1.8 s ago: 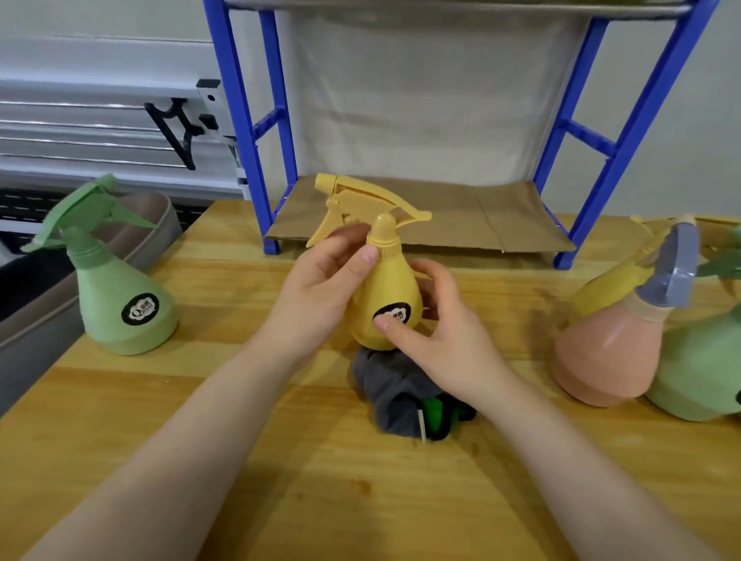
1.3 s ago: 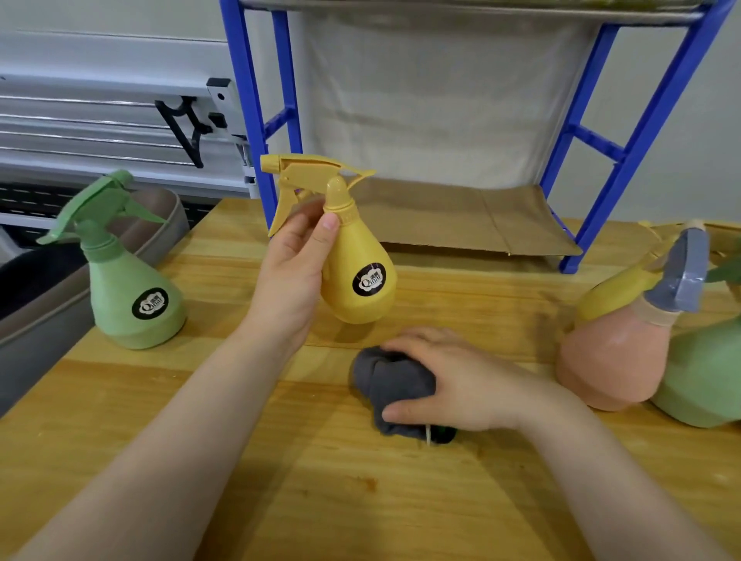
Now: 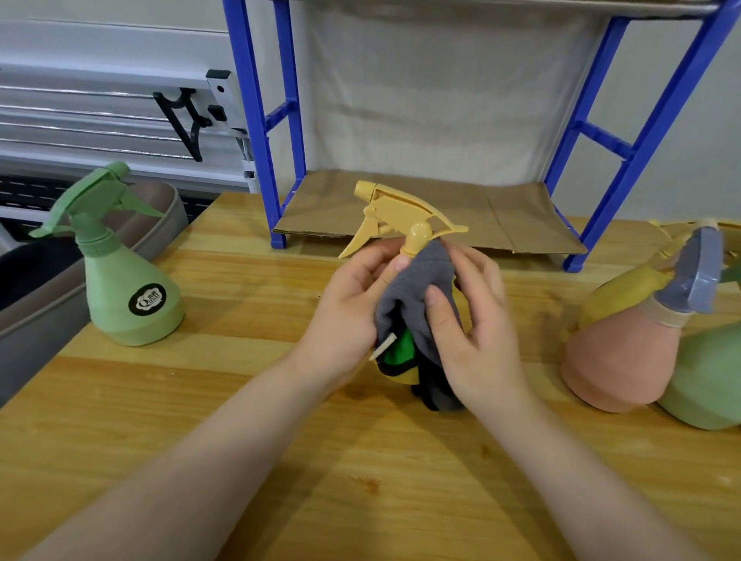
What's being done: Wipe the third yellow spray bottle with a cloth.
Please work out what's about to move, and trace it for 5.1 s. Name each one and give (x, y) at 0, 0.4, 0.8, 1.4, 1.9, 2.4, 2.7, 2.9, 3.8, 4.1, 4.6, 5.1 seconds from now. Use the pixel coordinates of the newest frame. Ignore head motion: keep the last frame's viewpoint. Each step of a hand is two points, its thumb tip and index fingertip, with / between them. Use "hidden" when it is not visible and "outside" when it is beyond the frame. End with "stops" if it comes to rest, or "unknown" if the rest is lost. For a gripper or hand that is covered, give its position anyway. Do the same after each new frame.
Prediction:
yellow spray bottle: (410, 283) (399, 272) (363, 252) (418, 283) (426, 283) (433, 331) (417, 359) (410, 348) (353, 261) (388, 277) (399, 289) (350, 255)
gray and green cloth: (417, 318) (414, 317) (402, 321) (432, 319) (440, 322) (472, 331) (459, 353) (454, 353) (413, 337) (415, 349) (417, 355) (402, 343)
left hand: (404, 258)/(423, 246) (395, 245)/(404, 231) (337, 213)/(360, 211) (422, 270)/(425, 248) (430, 269)/(437, 247) (403, 270)/(430, 246) (415, 276)/(443, 271) (414, 263)/(441, 253) (328, 201)/(357, 197) (388, 241)/(405, 233) (390, 248)/(415, 251) (310, 207)/(336, 194)
right hand: (428, 287)/(437, 237) (397, 312)/(416, 248) (388, 314)/(410, 259) (401, 312)/(421, 264) (414, 296)/(427, 274) (449, 285)/(433, 284) (426, 303)/(410, 313) (415, 303)/(408, 307) (390, 327)/(393, 269) (388, 323)/(395, 274) (378, 326)/(393, 284) (370, 329)/(405, 259)

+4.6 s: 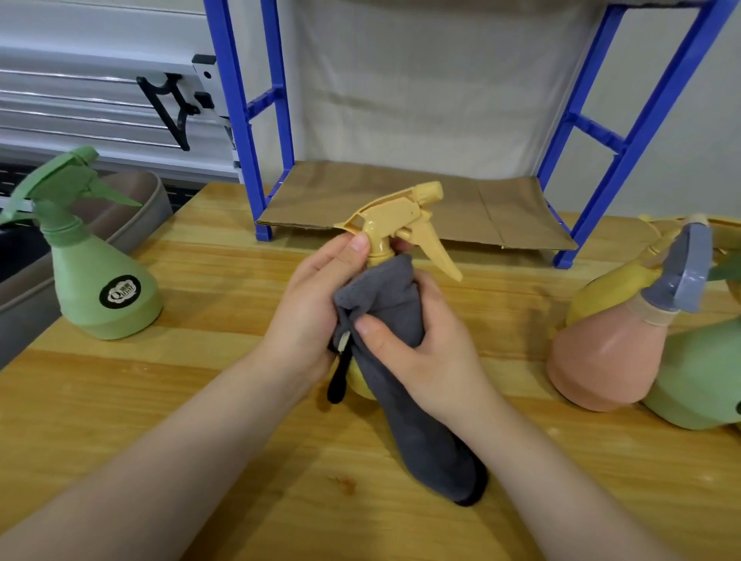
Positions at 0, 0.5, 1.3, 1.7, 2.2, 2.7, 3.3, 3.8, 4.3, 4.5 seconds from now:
yellow spray bottle: (379, 283) (330, 248) (399, 276) (372, 258) (349, 244) (369, 248) (390, 283) (353, 247) (352, 237) (352, 238)
gray and green cloth: (394, 353) (379, 340) (409, 334) (395, 319) (392, 321) (432, 347) (410, 364) (385, 335) (402, 349) (400, 358)
left hand: (369, 241)/(396, 244) (288, 197)/(316, 183) (404, 257)/(406, 245) (353, 218)/(359, 208) (307, 192)/(319, 194) (339, 209)/(353, 199) (402, 269)/(408, 251) (334, 207)/(350, 201) (307, 195)/(325, 182) (310, 200)/(323, 180)
right hand: (356, 322)/(374, 279) (347, 325)/(386, 253) (378, 312)/(405, 261) (356, 326)/(410, 247) (358, 328)/(416, 240) (410, 280)/(413, 263) (376, 318)/(388, 283) (347, 333)/(394, 249) (386, 290)/(401, 256) (403, 290)/(376, 301)

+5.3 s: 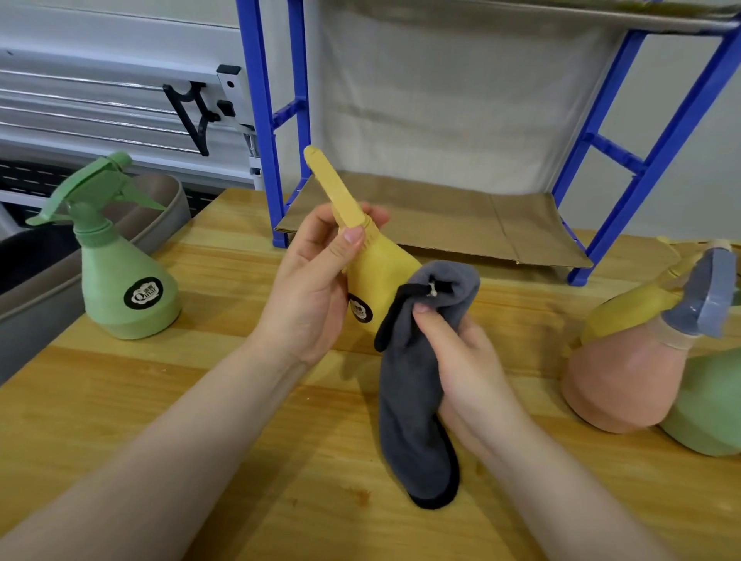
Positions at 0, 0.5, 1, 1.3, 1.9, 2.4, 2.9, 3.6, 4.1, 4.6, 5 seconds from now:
yellow spray bottle: (375, 264) (367, 272) (357, 254) (383, 299) (388, 303) (388, 295) (391, 285) (383, 304) (376, 315) (368, 311) (390, 339)
gray and green cloth: (415, 370) (433, 387) (482, 295) (457, 312) (451, 325) (450, 319) (460, 369) (455, 355) (491, 307) (487, 313) (475, 330)
left hand: (359, 228)/(364, 211) (366, 230)/(373, 215) (388, 255)/(373, 227) (420, 312)/(415, 290) (420, 306)/(413, 290) (419, 302)/(419, 273) (422, 282)/(418, 257) (411, 271)/(398, 240) (383, 257)/(398, 252) (370, 244)/(395, 246) (408, 279)/(425, 284)
right hand: (414, 302)/(403, 299) (417, 311)/(410, 332) (490, 260)/(485, 265) (432, 285)/(444, 281) (422, 296)/(436, 273) (424, 296)/(439, 311) (449, 283)/(423, 293) (455, 271)/(434, 269) (504, 264)/(495, 260) (495, 260)/(487, 264) (462, 277)/(450, 294)

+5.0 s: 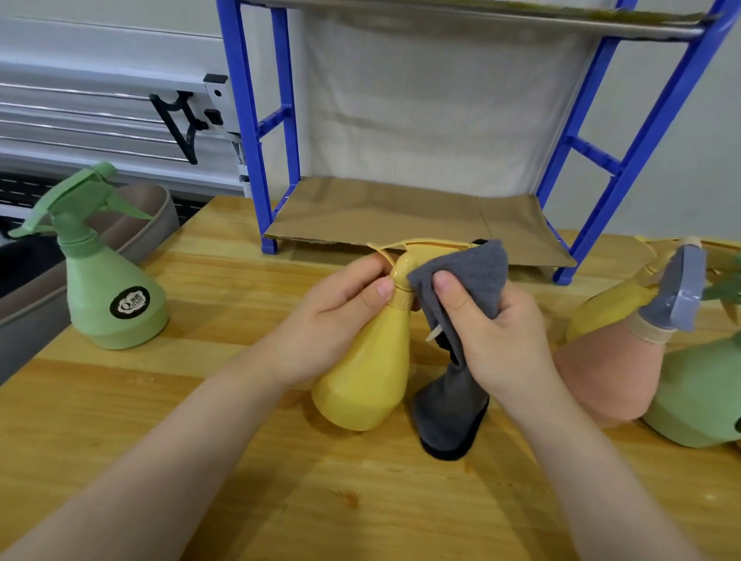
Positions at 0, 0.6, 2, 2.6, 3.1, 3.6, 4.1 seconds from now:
yellow spray bottle: (376, 341) (365, 329) (364, 333) (357, 302) (363, 307) (402, 290) (513, 296)
gray and green cloth: (457, 330) (446, 343) (470, 343) (473, 362) (470, 363) (472, 405) (501, 415)
left hand: (392, 281)/(410, 286) (393, 270)/(395, 270) (402, 291)/(406, 291) (393, 290)/(386, 284) (395, 284)/(399, 268) (417, 254)/(421, 239) (533, 259)/(528, 254)
right hand: (443, 278)/(434, 296) (418, 292)/(417, 311) (480, 253)/(463, 272) (471, 256)/(458, 287) (465, 269)/(448, 281) (469, 384)/(469, 373) (515, 395)/(535, 391)

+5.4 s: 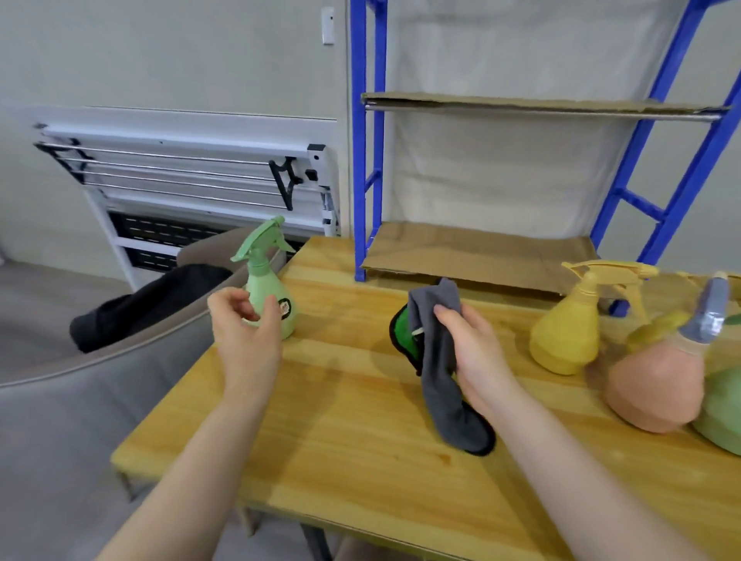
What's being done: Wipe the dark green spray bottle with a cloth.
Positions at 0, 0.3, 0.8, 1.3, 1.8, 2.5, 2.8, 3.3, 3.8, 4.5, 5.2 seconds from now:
gray and green cloth: (438, 359) (418, 357) (434, 353) (487, 335) (477, 335) (469, 334) (460, 334) (460, 343) (478, 326) (463, 332) (491, 376)
light green spray bottle: (267, 289) (267, 291) (304, 286) (429, 312) (431, 319) (441, 329) (423, 297) (411, 286) (456, 308) (418, 281) (440, 287)
left hand: (269, 298)/(251, 295) (264, 271)/(240, 262) (307, 253)/(293, 244) (434, 277)/(435, 279) (436, 284)/(434, 277) (460, 294)/(459, 286) (421, 265)/(423, 256) (401, 251)/(405, 254) (470, 298)/(459, 279) (400, 252)/(411, 248) (414, 253)/(432, 250)
right hand: (436, 305)/(429, 301) (418, 304)/(407, 297) (432, 300)/(426, 292) (508, 289)/(490, 297) (482, 298)/(465, 304) (453, 313)/(448, 303) (444, 321)/(440, 297) (445, 326)/(449, 292) (456, 313)/(464, 279) (437, 328)/(463, 280) (495, 298)/(461, 296)

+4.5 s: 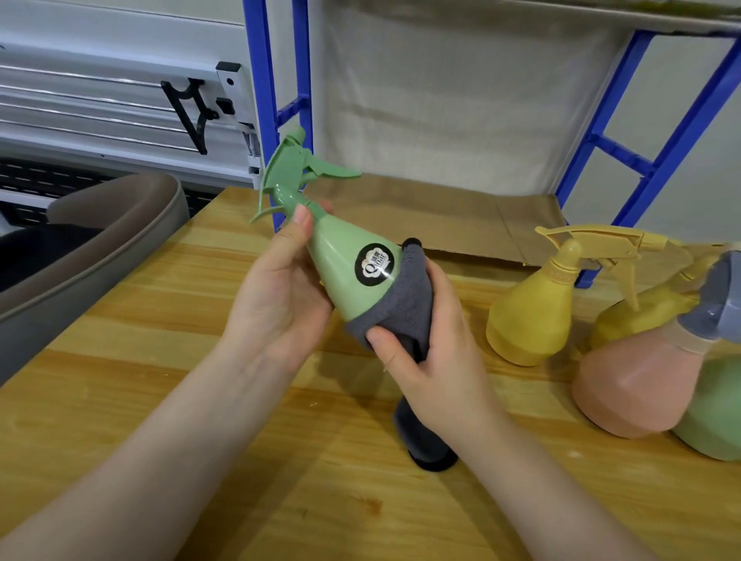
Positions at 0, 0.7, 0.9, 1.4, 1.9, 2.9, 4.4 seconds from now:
gray and green cloth: (405, 330) (441, 386) (435, 392) (429, 351) (397, 341) (435, 341) (439, 395)
light green spray bottle: (344, 254) (376, 264) (368, 275) (392, 313) (356, 276) (416, 301) (401, 346)
left hand: (311, 211)/(332, 206) (333, 213)/(364, 208) (341, 218)/(374, 208) (411, 278)/(428, 252) (338, 226)/(360, 223) (429, 303)/(425, 273) (414, 285)/(435, 278)
right hand: (367, 327)/(408, 254) (450, 278)/(406, 274) (419, 280)/(390, 292) (385, 314)/(404, 259) (341, 346)/(391, 272) (385, 320)/(420, 288) (388, 348)/(389, 307)

